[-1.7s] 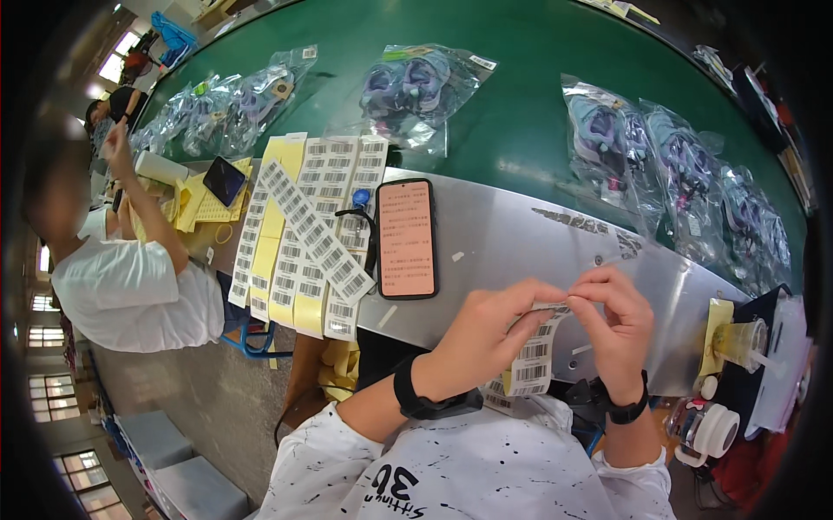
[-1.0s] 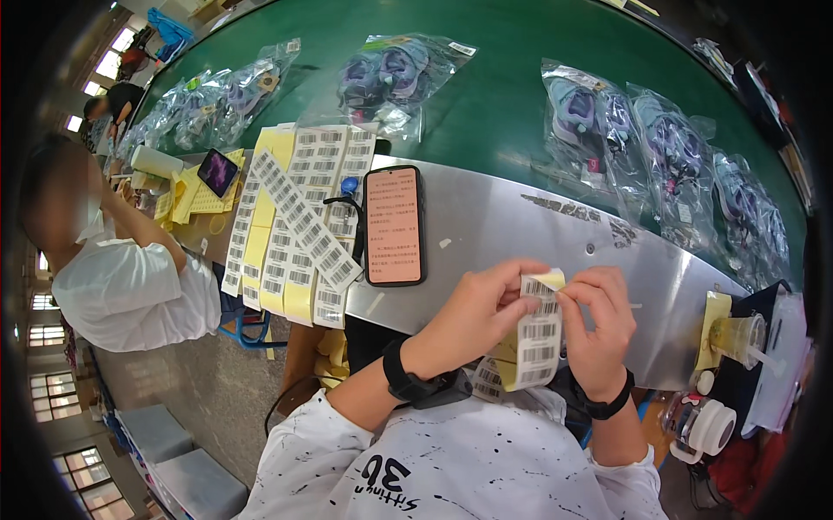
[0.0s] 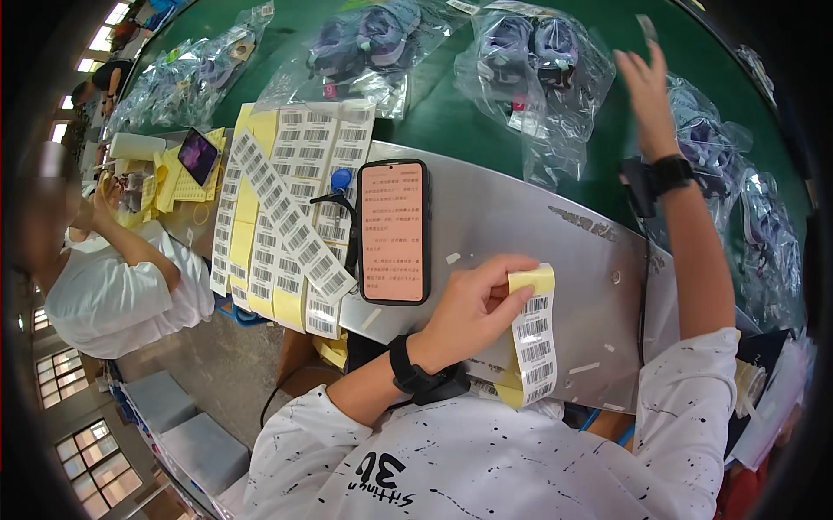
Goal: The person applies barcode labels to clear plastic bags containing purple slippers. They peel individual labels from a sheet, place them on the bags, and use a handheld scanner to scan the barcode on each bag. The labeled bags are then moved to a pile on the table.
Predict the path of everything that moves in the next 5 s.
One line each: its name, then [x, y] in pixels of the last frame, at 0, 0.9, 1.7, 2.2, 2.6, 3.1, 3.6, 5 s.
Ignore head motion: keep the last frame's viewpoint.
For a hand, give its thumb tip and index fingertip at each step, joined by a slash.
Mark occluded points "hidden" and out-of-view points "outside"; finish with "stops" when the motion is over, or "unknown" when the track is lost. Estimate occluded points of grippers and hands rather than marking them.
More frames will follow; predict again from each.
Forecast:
barcode label strip with yellow backing: [534, 335] [523, 348] [521, 354] [523, 356] [529, 357] [529, 361] [461, 334] [541, 345]
bag of purple slippers: [703, 149] [703, 149] [703, 149] [703, 149] [703, 149] [703, 149] [676, 150] [557, 54]
white barcode label: [647, 27] [643, 32] [629, 12] outside [567, 12] [564, 12] outside outside
left hand: [525, 293]/[533, 267] [510, 306]/[519, 282] [506, 311]/[512, 290] [507, 317]/[514, 295] [518, 316]/[526, 293] [519, 325]/[530, 298] [430, 317]/[416, 251] [543, 299]/[555, 271]
right hand: [621, 60]/[642, 46] [641, 50]/[636, 53] [612, 39]/[620, 29] outside [564, 25]/[566, 29] [571, 29]/[570, 9] [700, 139]/[709, 130] [587, 293]/[594, 277]

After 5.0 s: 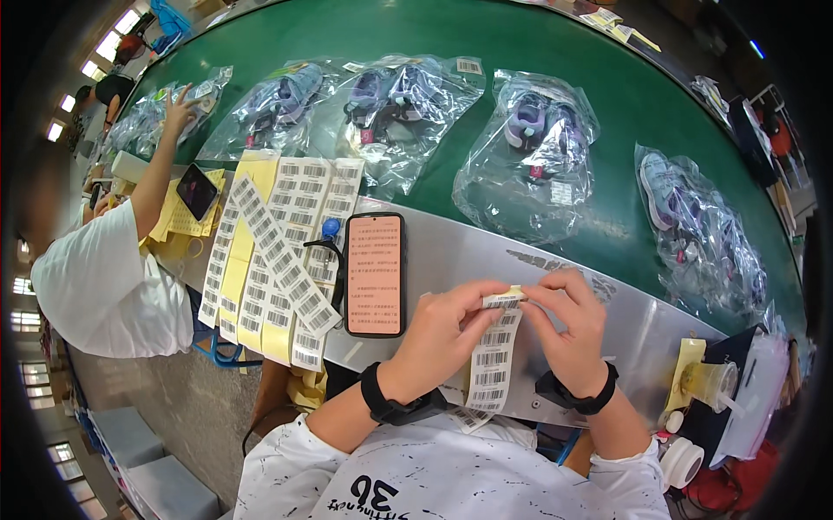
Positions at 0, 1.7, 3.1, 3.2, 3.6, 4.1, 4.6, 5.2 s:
barcode label strip with yellow backing: [493, 351] [487, 349] [493, 365] [498, 369] [506, 373] [524, 339] [499, 343] [506, 342]
white barcode label: [502, 299] [612, 98] [566, 85] [566, 85] [566, 85] [566, 85] [566, 85] hidden
white barcode label: hidden hidden [498, 321] [505, 325] [514, 323] [547, 284] [627, 118] [601, 134]
left hand: [491, 315]/[500, 291] [481, 323]/[479, 284] [498, 324]/[500, 306] [502, 326]/[505, 310] [512, 329]/[514, 309] [506, 311]/[500, 263] [491, 312]/[480, 266] [498, 314]/[488, 266]
right hand: [527, 306]/[530, 291] [609, 108]/[614, 109] [557, 261]/[561, 245] [529, 317]/[527, 305] [538, 325]/[540, 318] [583, 272]/[589, 265] [614, 131]/[615, 132] [606, 137]/[624, 126]

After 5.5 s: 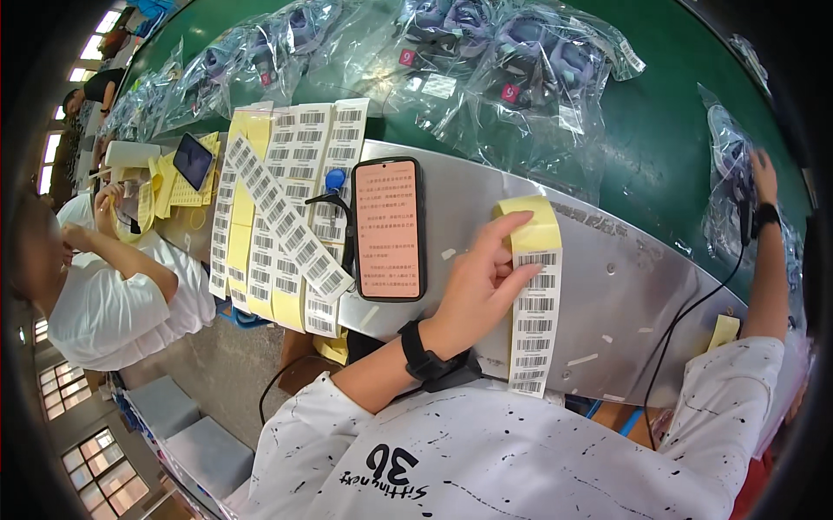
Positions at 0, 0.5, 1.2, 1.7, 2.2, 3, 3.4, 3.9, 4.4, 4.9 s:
barcode label strip with yellow backing: [535, 299] [531, 329] [530, 335] [520, 321] [516, 319] [499, 313] [528, 321] [548, 322] stops
bag of purple slippers: [731, 175] [637, 106] [544, 45] stops
bag of purple slippers: [777, 239] [777, 239] [777, 239] [777, 239] [777, 239] [764, 222] [746, 196] [727, 178] [684, 142] [667, 146]
white barcode label: [538, 259] [537, 297] [528, 314] [764, 160] [716, 114] [682, 115] [682, 115] [682, 115] hidden hidden
left hand: [526, 276]/[522, 221] [532, 293]/[541, 261] [530, 306]/[536, 262] [506, 277]/[502, 231] [502, 277]/[497, 235] [475, 315]/[464, 263] [515, 311]/[513, 258] [538, 294]/[538, 250] [533, 288]/[536, 248] [528, 285]/[533, 258]
right hand: [749, 147]/[756, 140] [658, 158]/[655, 129] [563, 284]/[570, 278] [711, 157]/[702, 154] [679, 109]/[674, 110] [751, 191]/[761, 186] [749, 188]/[752, 177] [704, 151]/[706, 130] [692, 121]/[690, 100] [658, 171]/[658, 146]

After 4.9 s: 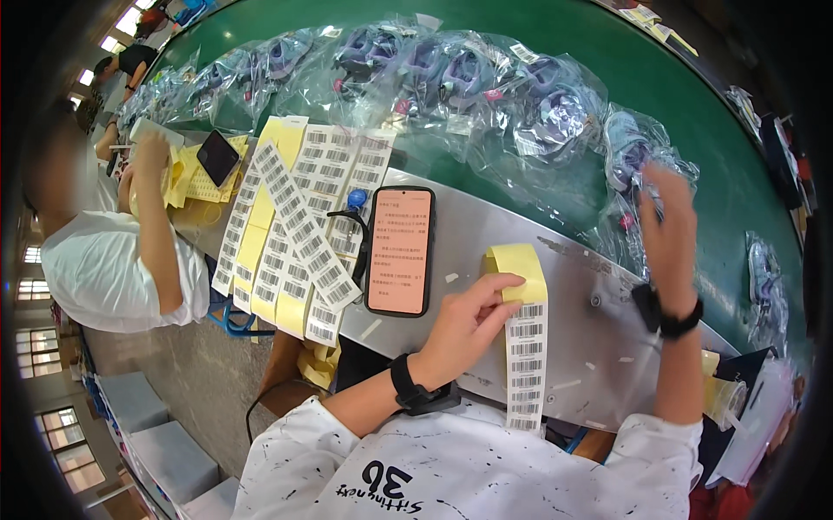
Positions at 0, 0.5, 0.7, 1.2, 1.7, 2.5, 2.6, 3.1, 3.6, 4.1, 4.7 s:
barcode label strip with yellow backing: [526, 341] [534, 348] [527, 344] [518, 357] [522, 352] [523, 345] [522, 345] [521, 347] [521, 346] [526, 343] [530, 346]
bag of purple slippers: [640, 172] [640, 172] [640, 172] [640, 172] [640, 172] [596, 173] [590, 171] [569, 164] stops
bag of purple slippers: [765, 289] [765, 289] [765, 289] [765, 289] [765, 289] [765, 289] [765, 289] [765, 289] [765, 289] [756, 279] [614, 165]
white barcode label: [527, 311] [542, 306] [540, 306] [548, 318] [546, 306] [694, 131] [685, 117] [724, 152] [680, 155] [604, 75] [604, 75]
left hand: [512, 307]/[519, 282] [532, 313]/[542, 288] [530, 314]/[541, 293] [531, 323]/[546, 309] [517, 325]/[531, 298] [514, 306]/[514, 269] [514, 307]/[514, 271] [513, 310]/[511, 272] [513, 311]/[512, 272] [515, 314]/[513, 267] [527, 310]/[534, 275]
right hand: [639, 209]/[641, 186] [559, 307]/[559, 294] [562, 306]/[562, 295] [562, 319]/[561, 313] [559, 315]/[564, 313] [649, 135]/[664, 130] [647, 140]/[663, 128] [698, 158]/[701, 156] [663, 152]/[667, 158] [745, 256]/[752, 251] [610, 140]/[619, 128]

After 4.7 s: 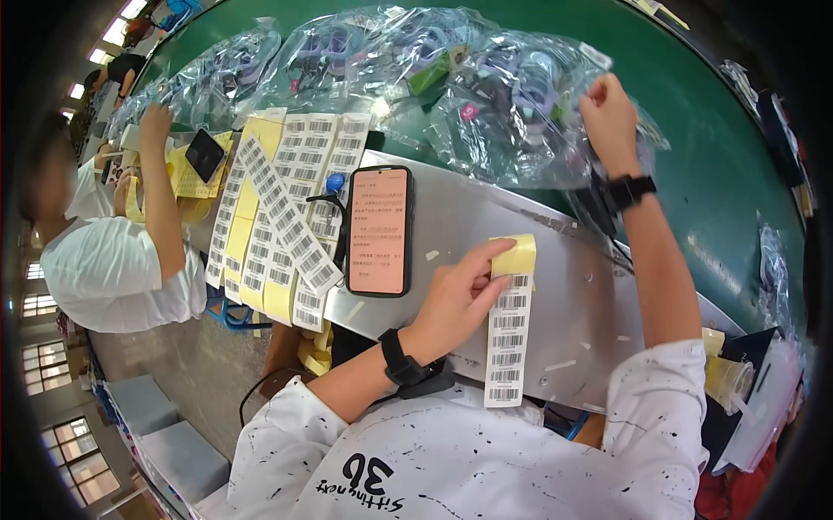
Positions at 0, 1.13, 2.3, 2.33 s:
white barcode label: [515, 282] [524, 282] [615, 113] [612, 111]
left hand: [502, 285]/[507, 247] [516, 297]/[527, 273] [479, 285]/[475, 244] [479, 285]/[475, 245]
right hand: [579, 102]/[587, 90] [554, 285]/[557, 282] [624, 122]/[612, 123] [621, 121]/[609, 123]

